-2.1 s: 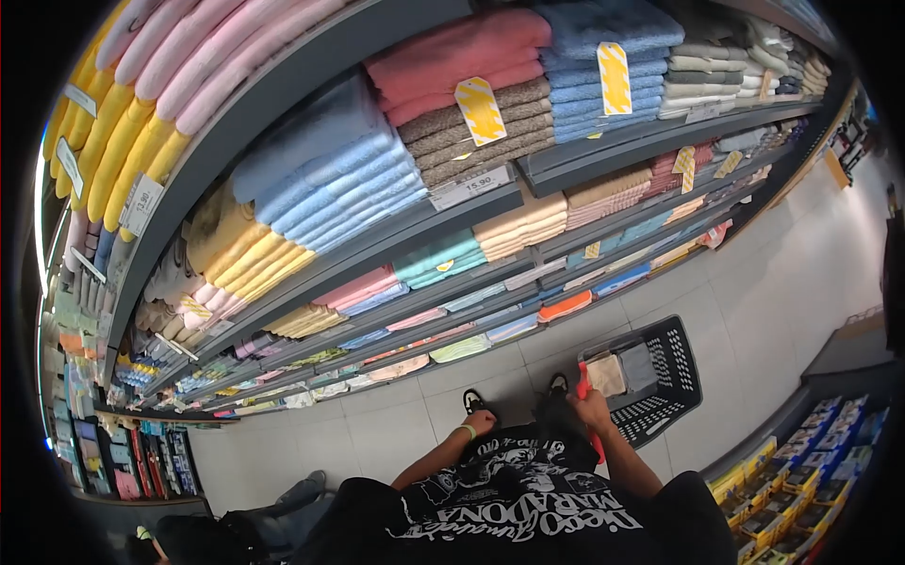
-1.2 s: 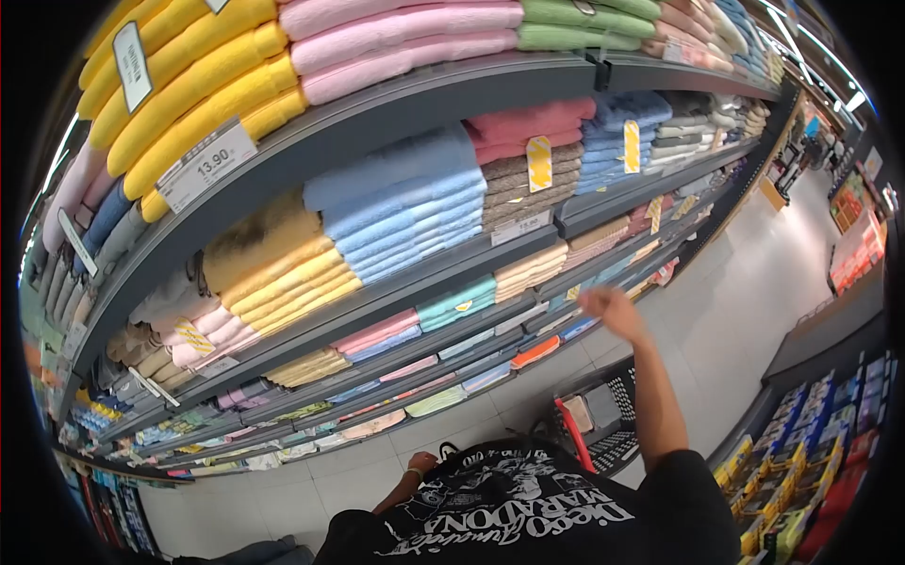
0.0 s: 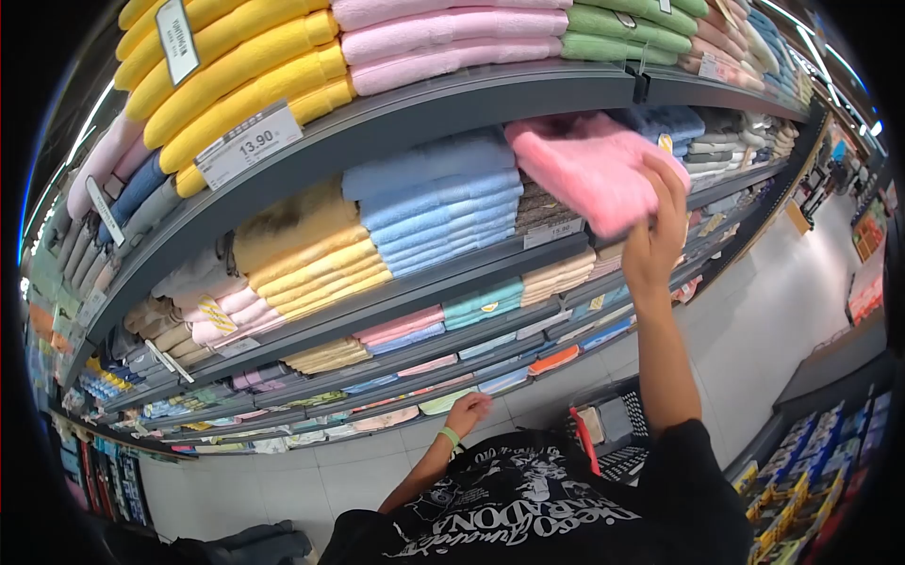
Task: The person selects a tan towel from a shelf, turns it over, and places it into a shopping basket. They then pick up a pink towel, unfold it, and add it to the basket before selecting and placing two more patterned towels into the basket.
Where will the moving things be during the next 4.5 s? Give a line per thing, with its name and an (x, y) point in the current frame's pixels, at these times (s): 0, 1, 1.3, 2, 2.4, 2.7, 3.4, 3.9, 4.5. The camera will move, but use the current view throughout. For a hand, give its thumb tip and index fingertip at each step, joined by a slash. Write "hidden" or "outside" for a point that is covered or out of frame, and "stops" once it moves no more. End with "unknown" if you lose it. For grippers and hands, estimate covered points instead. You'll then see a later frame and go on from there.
pink towel: (594, 169) (531, 379) (510, 369) (515, 345) (505, 367) (518, 348) (532, 364) stops
left hand: (483, 405)/(490, 400) (501, 357)/(512, 343) (492, 357)/(488, 333) (504, 371)/(517, 355) (486, 354)/(497, 351) (501, 359)/(508, 349) (509, 380)/(524, 358) (519, 389)/(521, 357) (515, 374)/(515, 350)
right hand: (642, 200)/(641, 166) (581, 382)/(571, 358) (578, 371)/(565, 350) (517, 375)/(539, 340) (539, 373)/(538, 357) (524, 376)/(522, 357) (530, 387)/(535, 381) (525, 391)/(538, 377) (552, 370)/(560, 360)

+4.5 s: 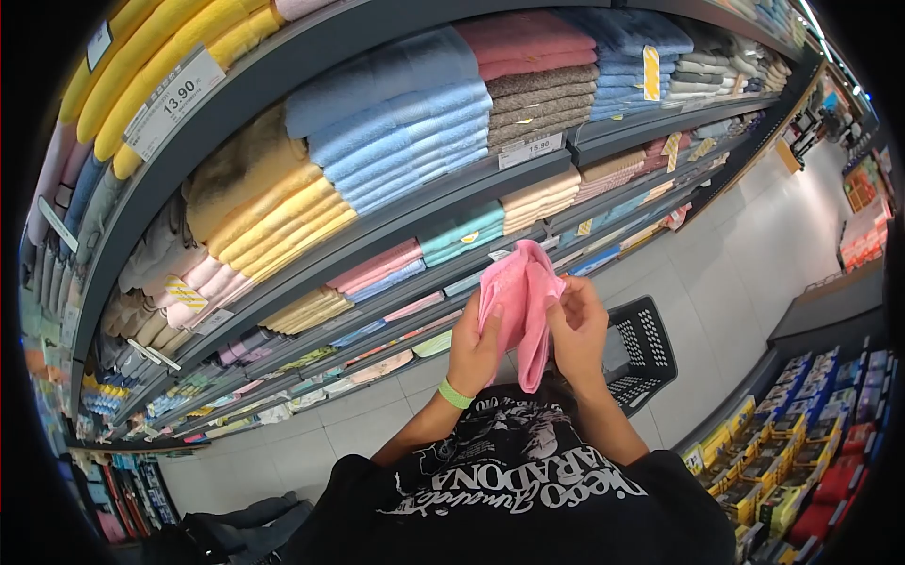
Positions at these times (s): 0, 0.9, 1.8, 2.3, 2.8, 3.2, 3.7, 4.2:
pink towel: (520, 302) (522, 288) (507, 298) (506, 294) (515, 299) (500, 301) (522, 295) (519, 300)
left hand: (501, 309)/(499, 282) (507, 308)/(502, 269) (491, 307)/(494, 287) (485, 304)/(493, 290) (495, 310)/(500, 297) (437, 283)/(447, 280) (506, 308)/(506, 287) (501, 308)/(503, 289)
right hand: (542, 302)/(549, 290) (518, 307)/(530, 285) (499, 315)/(513, 297) (498, 316)/(512, 300) (515, 320)/(525, 302) (550, 301)/(558, 289) (520, 310)/(530, 295) (519, 308)/(523, 299)

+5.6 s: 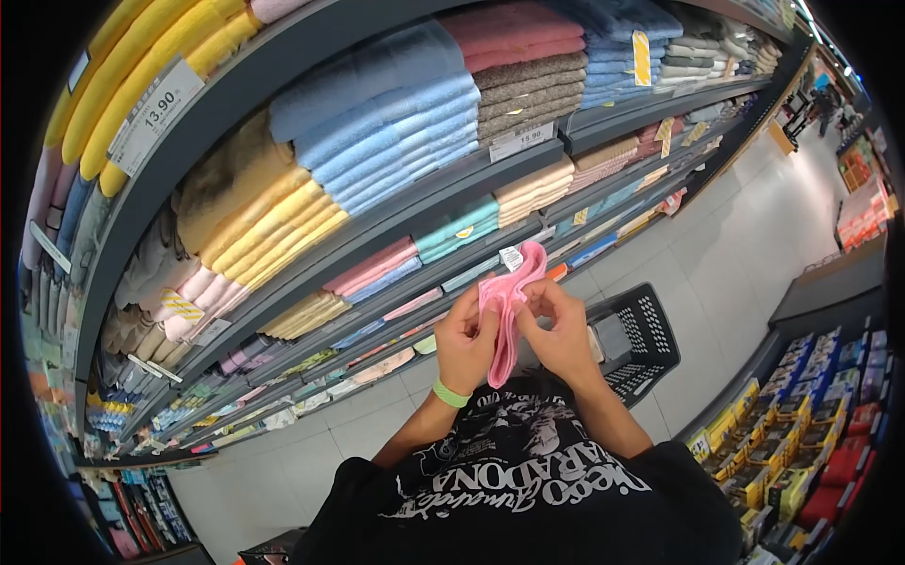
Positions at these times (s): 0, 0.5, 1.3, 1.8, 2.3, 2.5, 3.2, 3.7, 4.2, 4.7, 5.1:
pink towel: (509, 298) (516, 296) (515, 298) (511, 297) (512, 297) (505, 327) (516, 318) (495, 318) (530, 314) (630, 321) (654, 354)
left hand: (495, 302)/(492, 279) (498, 308)/(496, 284) (512, 316)/(501, 282) (497, 305)/(487, 277) (508, 311)/(492, 272) (489, 303)/(474, 264) (497, 322)/(498, 297) (457, 305)/(469, 289) (522, 323)/(514, 293) (616, 328)/(608, 303) (631, 359)/(627, 340)
right hand: (517, 306)/(521, 302) (522, 306)/(529, 296) (526, 298)/(527, 300) (517, 309)/(520, 313) (520, 302)/(516, 299) (549, 284)/(546, 265) (539, 303)/(531, 295) (557, 345)/(534, 316) (592, 310)/(569, 301) (639, 330)/(624, 318) (651, 368)/(645, 351)

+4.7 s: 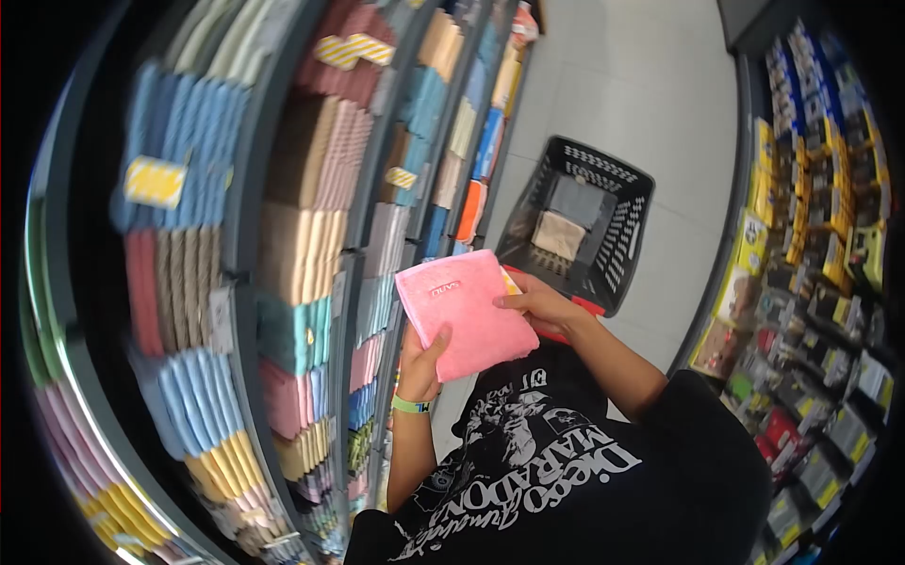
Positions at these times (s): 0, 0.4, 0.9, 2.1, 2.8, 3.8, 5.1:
black shopping basket with red handle: (577, 226) (577, 226) (577, 226) (577, 226) (577, 226) (528, 274) (479, 370)
pink towel: (465, 314) (568, 271) (579, 260) (562, 230) (558, 209) hidden hidden
left hand: (455, 335)/(440, 301) (546, 295)/(532, 271) (553, 261)/(551, 249) (544, 232)/(540, 225) (513, 236)/(519, 236) (444, 416)/(446, 410) (331, 472)/(326, 469)
right hand: (497, 298)/(483, 285) (581, 283)/(569, 258) (597, 260)/(591, 251) (574, 256)/(580, 259) (586, 270)/(586, 266) (509, 306)/(521, 295) (473, 384)/(485, 374)

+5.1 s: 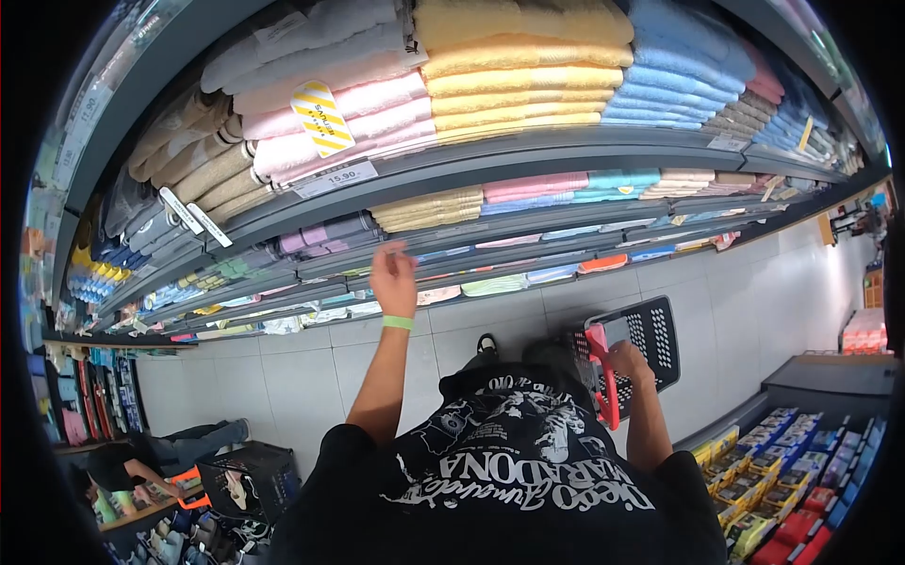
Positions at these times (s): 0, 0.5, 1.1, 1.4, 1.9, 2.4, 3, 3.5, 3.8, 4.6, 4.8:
gray and purple plaid towel: (325, 232) (325, 232) (325, 228) (326, 226) (386, 296) (492, 329) (513, 291) (525, 292) (526, 292) (545, 309) (537, 306)
left hand: (402, 256)/(402, 247) (397, 204)/(381, 195) (349, 235)/(338, 209) (329, 228)/(324, 218) (351, 305)/(342, 283) (454, 301)/(450, 287) (472, 303)/(491, 272) (505, 315)/(499, 269) (507, 316)/(512, 286) (539, 333)/(532, 291) (525, 315)/(528, 287)
right hand: (605, 354)/(612, 357) (575, 351)/(581, 345) (540, 345)/(543, 334) (512, 343)/(512, 330) (495, 340)/(497, 300) (529, 313)/(527, 292) (505, 336)/(528, 275) (521, 331)/(554, 274) (515, 339)/(552, 276) (551, 318)/(576, 289) (545, 329)/(567, 295)

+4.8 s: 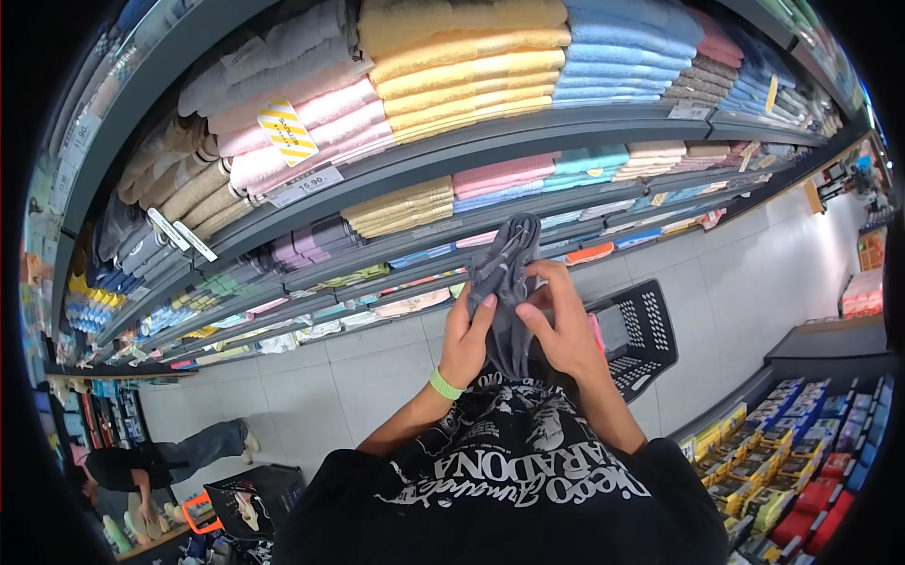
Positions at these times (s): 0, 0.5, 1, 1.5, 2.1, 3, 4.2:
gray and purple plaid towel: (508, 290) (509, 295) (497, 312) (499, 316) (519, 311) (524, 308) (539, 290)
left hand: (495, 298)/(497, 272) (498, 305)/(495, 285) (474, 304)/(455, 276) (461, 302)/(454, 284) (505, 314)/(506, 296) (512, 313)/(514, 289) (522, 300)/(518, 264)
right hand: (516, 311)/(535, 275) (516, 304)/(536, 277) (519, 303)/(534, 265) (533, 298)/(538, 290) (522, 312)/(528, 301) (526, 309)/(531, 299) (536, 304)/(544, 290)

